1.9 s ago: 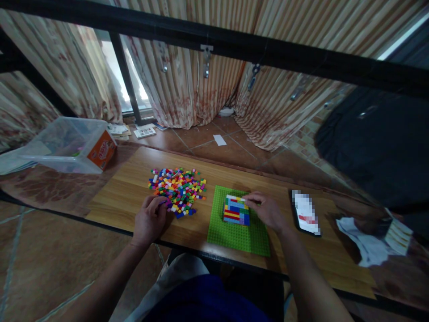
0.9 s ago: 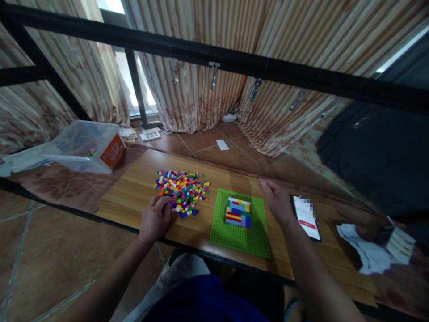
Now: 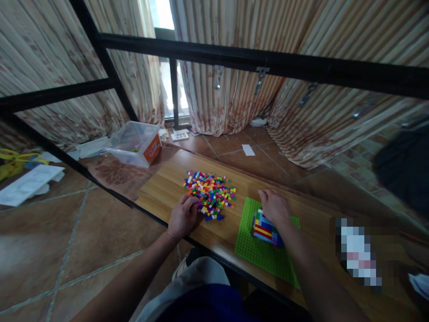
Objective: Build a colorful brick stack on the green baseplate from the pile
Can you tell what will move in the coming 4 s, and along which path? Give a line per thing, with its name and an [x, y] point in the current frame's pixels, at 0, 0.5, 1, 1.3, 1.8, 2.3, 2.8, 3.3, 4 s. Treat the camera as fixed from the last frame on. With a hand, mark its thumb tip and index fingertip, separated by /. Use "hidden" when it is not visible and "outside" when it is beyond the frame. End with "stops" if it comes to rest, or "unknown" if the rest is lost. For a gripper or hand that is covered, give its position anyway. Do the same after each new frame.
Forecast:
left hand: [198, 204]/[201, 203] [190, 207]/[199, 203] [204, 220]/[206, 212] [204, 223]/[207, 222] [196, 212]/[202, 212] [196, 205]/[196, 198] [196, 203]/[197, 201] [195, 202]/[197, 200] [225, 222]/[228, 216]
right hand: [261, 191]/[260, 194] [262, 194]/[256, 191] [219, 221]/[216, 217] [219, 220]/[214, 215] [211, 219]/[209, 217] [221, 216]/[218, 214] [221, 217]/[219, 215] [223, 216]/[220, 212] [232, 226]/[228, 217]

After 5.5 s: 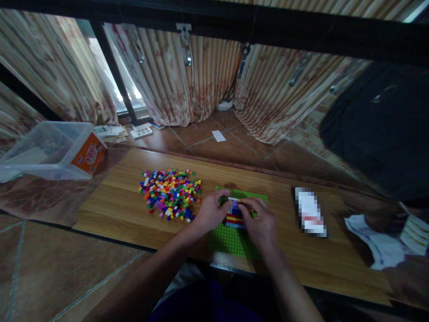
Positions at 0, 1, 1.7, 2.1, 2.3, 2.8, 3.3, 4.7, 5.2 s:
left hand: [230, 202]/[232, 194] [228, 202]/[233, 193] [231, 201]/[235, 194] [234, 201]/[237, 195] [235, 201]/[239, 196] [236, 201]/[240, 201] [234, 200]/[240, 201] [169, 225]/[174, 222] [168, 226]/[173, 222]

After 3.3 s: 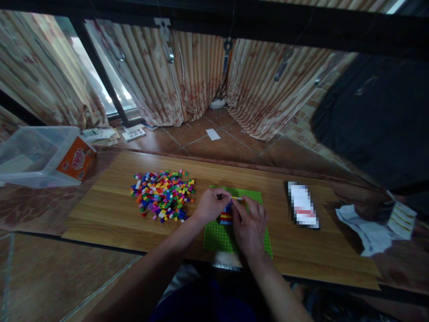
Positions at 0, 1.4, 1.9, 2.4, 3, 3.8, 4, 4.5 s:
left hand: [228, 198]/[234, 198] [162, 227]/[168, 224] [162, 229]/[167, 224] [161, 230]/[167, 225] [161, 230]/[167, 227] [152, 236]/[159, 233] [152, 238]/[160, 238] [154, 220]/[158, 214]

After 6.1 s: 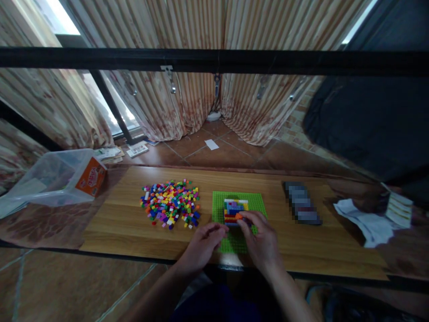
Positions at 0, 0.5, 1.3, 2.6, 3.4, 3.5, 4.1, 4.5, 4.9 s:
orange brick: [239, 216] [239, 203] [238, 204] hidden [240, 205] stops
dark blue brick: hidden hidden hidden hidden hidden hidden hidden [198, 217] [206, 210]
left hand: [226, 228]/[229, 233] [219, 237]/[222, 240] [219, 238]/[223, 241] [219, 239]/[223, 242] [172, 235]/[177, 233] [166, 232]/[170, 231] [178, 226]/[181, 218] [198, 219]/[200, 218] [206, 215]/[210, 211]
right hand: [240, 220]/[238, 215] [240, 204]/[237, 202] [240, 204]/[237, 204] [238, 199]/[234, 202] [275, 223]/[274, 221] [274, 224]/[273, 221] [272, 226]/[271, 223] stops

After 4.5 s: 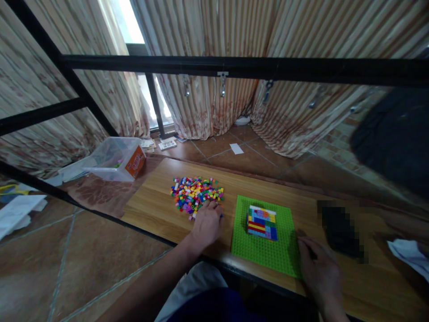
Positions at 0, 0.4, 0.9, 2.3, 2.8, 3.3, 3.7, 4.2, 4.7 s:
dark blue brick: [221, 216] [231, 211] [251, 210] hidden hidden hidden [256, 213] stops
left hand: [221, 217]/[222, 216] [230, 215]/[235, 212] [249, 216]/[259, 204] [253, 210]/[259, 200] [253, 208]/[255, 198] [253, 208]/[256, 203] [209, 207]/[215, 204] [196, 218]/[202, 214] [178, 207]/[181, 203]

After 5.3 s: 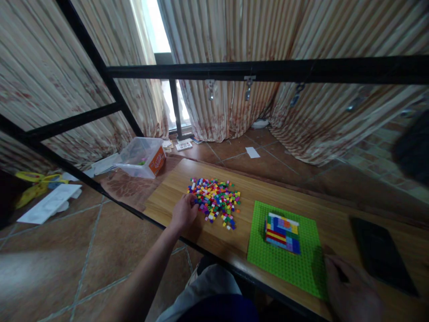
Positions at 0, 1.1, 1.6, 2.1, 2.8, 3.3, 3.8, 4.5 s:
small purple brick: hidden [211, 202] [233, 205] [273, 217] [269, 216] [269, 216] [270, 217] [271, 220]
left hand: [196, 205]/[198, 202] [213, 202]/[214, 200] [232, 206]/[236, 206] [272, 216]/[275, 218] [268, 210]/[270, 217] [271, 216]/[268, 216] [272, 217]/[270, 215] [224, 236]/[228, 237]

